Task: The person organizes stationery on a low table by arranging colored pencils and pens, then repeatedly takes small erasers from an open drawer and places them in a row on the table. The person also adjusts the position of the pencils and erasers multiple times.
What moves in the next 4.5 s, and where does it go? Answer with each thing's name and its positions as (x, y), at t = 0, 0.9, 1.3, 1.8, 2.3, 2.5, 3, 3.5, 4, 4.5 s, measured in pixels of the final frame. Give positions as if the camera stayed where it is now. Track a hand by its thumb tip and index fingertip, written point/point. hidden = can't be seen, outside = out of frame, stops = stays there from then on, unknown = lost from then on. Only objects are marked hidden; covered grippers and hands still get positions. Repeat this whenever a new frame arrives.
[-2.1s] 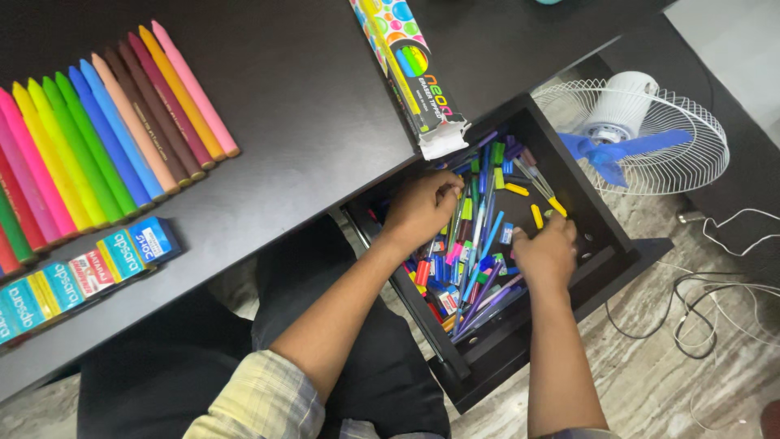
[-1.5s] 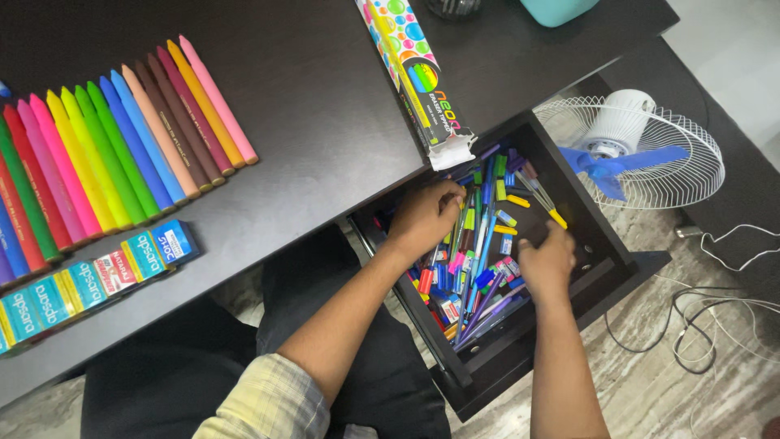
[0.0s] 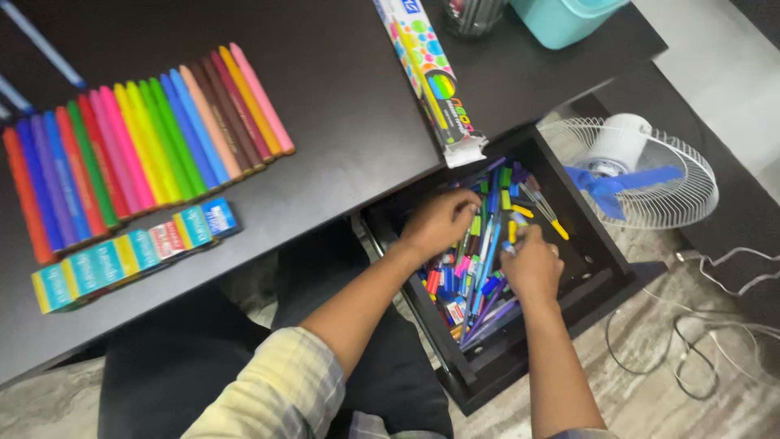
small blue and white eraser: (508, 248) (447, 160) (349, 177) (270, 203) (268, 216) (270, 216) (275, 212) (279, 208) stops
colorful neon pencil box: (430, 73) (430, 73) (430, 73) (430, 73) (400, 63) (410, 53) (414, 55) (421, 63) stops
left hand: (473, 210)/(477, 204) (393, 258)/(406, 232) (217, 263)/(211, 231) (151, 278)/(134, 228) (222, 275)/(208, 249) (216, 268)/(215, 251) (209, 266)/(245, 238) (273, 296)/(275, 249) (471, 245)/(481, 216) (551, 233)/(560, 219)
right hand: (505, 252)/(522, 235) (429, 199)/(450, 151) (335, 227)/(330, 170) (251, 258)/(222, 198) (334, 177)/(346, 132) (378, 164)/(377, 123) (397, 162)/(396, 124) (437, 189)/(437, 158) (547, 210)/(543, 183) (601, 235)/(601, 216)

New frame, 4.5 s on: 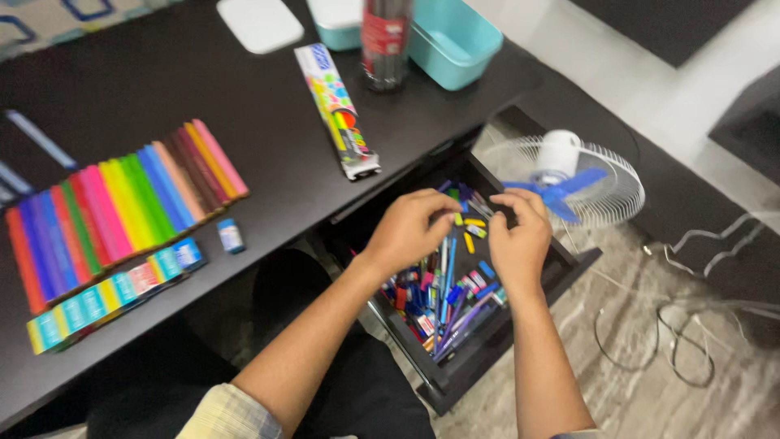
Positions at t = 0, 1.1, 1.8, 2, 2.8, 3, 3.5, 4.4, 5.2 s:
small plain blue eraser: (486, 270) (483, 241) hidden hidden (403, 176) (351, 181) (227, 202) (222, 232) (219, 233)
left hand: (452, 218)/(458, 207) (424, 223)/(427, 219) (418, 233)/(422, 228) (415, 233)/(420, 227) (326, 204)/(334, 186) (241, 197)/(246, 173) (22, 234)/(28, 209) outside outside
right hand: (501, 214)/(496, 199) (476, 245)/(486, 233) (474, 230)/(476, 226) (477, 227)/(476, 224) (414, 153)/(405, 144) (360, 159)/(349, 148) (225, 203)/(210, 176) (207, 250)/(199, 221) (197, 274)/(180, 234)

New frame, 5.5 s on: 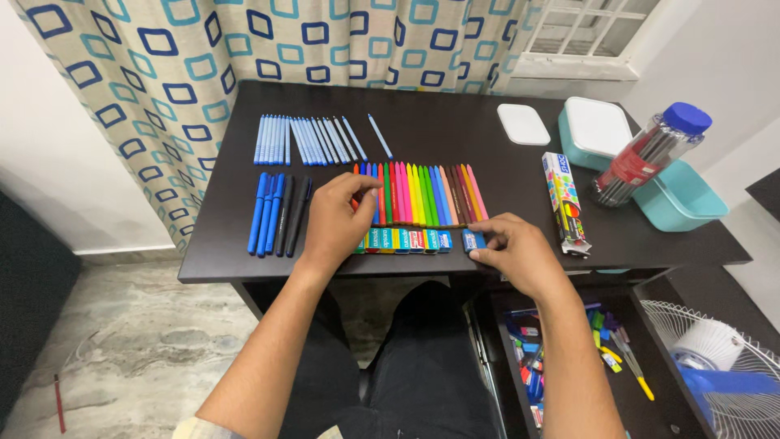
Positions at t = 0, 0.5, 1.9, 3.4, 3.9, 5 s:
small white and lime green eraser: (612, 362) (612, 362) (612, 362) (611, 357) (606, 364) (656, 306)
left hand: (374, 191)/(377, 183) (368, 190)/(373, 185) (451, 183)/(455, 176) (598, 326)/(598, 324) (600, 325)/(601, 324) (676, 302)/(683, 293)
right hand: (473, 256)/(471, 230) (473, 256)/(474, 227) (569, 231)/(569, 228) (631, 354)/(643, 339) (618, 361)/(633, 344) (680, 301)/(688, 288)

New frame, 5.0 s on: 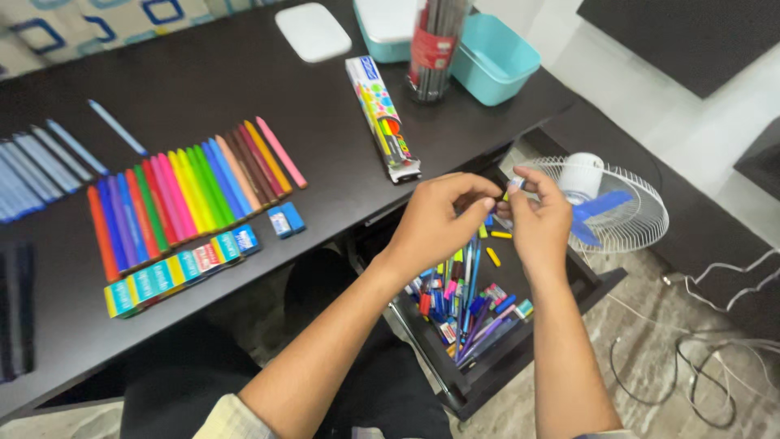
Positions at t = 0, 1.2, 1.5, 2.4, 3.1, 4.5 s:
small white and lime green eraser: (513, 188) (301, 186) (310, 199) (310, 204) (313, 202) (313, 209)
left hand: (488, 204)/(494, 190) (55, 215)/(65, 205) (48, 218)/(55, 207) (62, 221)/(73, 210) (69, 220)/(79, 211) (327, 120)/(311, 71)
right hand: (512, 187)/(516, 170) (298, 209)/(285, 170) (310, 222)/(293, 184) (296, 235)/(279, 198) (297, 233)/(280, 198) (475, 197)/(474, 184)

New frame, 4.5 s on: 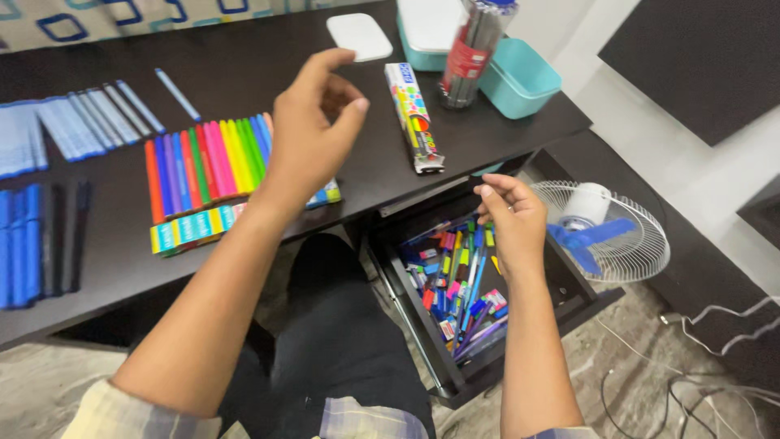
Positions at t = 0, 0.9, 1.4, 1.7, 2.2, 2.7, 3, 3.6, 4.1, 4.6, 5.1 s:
small pink and white eraser: hidden (501, 289) (501, 289) (501, 289) (505, 285) (512, 281) (518, 256) (420, 164) (338, 186) (327, 185) (313, 184)
left hand: (361, 101)/(352, 56) (518, 227)/(521, 219) (498, 251)/(500, 244) (496, 251)/(498, 245) (483, 243)/(485, 238) (468, 237)/(471, 231) (480, 232)/(484, 224) (390, 154)/(397, 135) (105, 161)/(108, 144) (106, 184)/(88, 156) (130, 175)/(31, 111)
right hand: (485, 191)/(484, 179) (528, 251)/(527, 242) (510, 288)/(505, 268) (505, 296)/(495, 279) (508, 291)/(501, 278) (509, 289)/(507, 275) (508, 264)/(513, 247) (416, 183)/(415, 152) (336, 207)/(332, 174) (303, 194)/(307, 125) (293, 188)/(313, 129)

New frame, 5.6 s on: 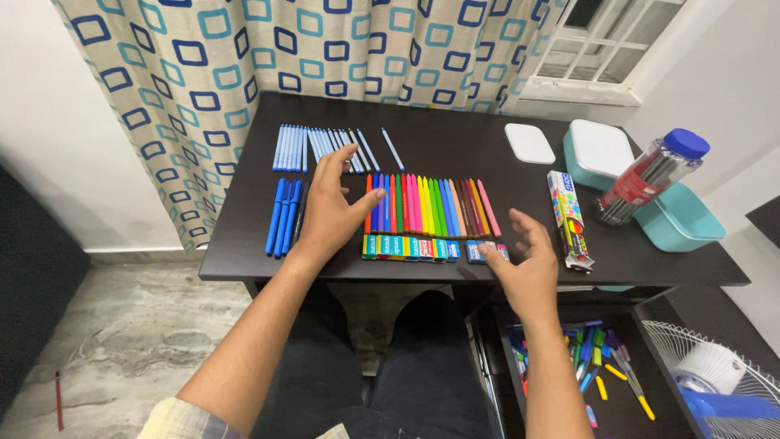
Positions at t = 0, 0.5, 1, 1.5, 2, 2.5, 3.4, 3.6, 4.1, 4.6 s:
left hand: (381, 196)/(356, 145) (372, 186)/(350, 140) (382, 211)/(363, 163) (409, 255)/(411, 212) (418, 262)/(417, 237) (418, 266)/(417, 238) (402, 236)/(394, 176) (400, 237)/(390, 178) (394, 248)/(380, 189) (393, 244)/(378, 192)
right hand: (483, 248)/(512, 212) (485, 245)/(517, 207) (488, 241)/(518, 203) (448, 267)/(459, 232) (438, 266)/(445, 240) (437, 268)/(445, 241) (450, 251)/(500, 193) (451, 252)/(506, 194) (451, 261)/(505, 199) (452, 258)/(508, 201)

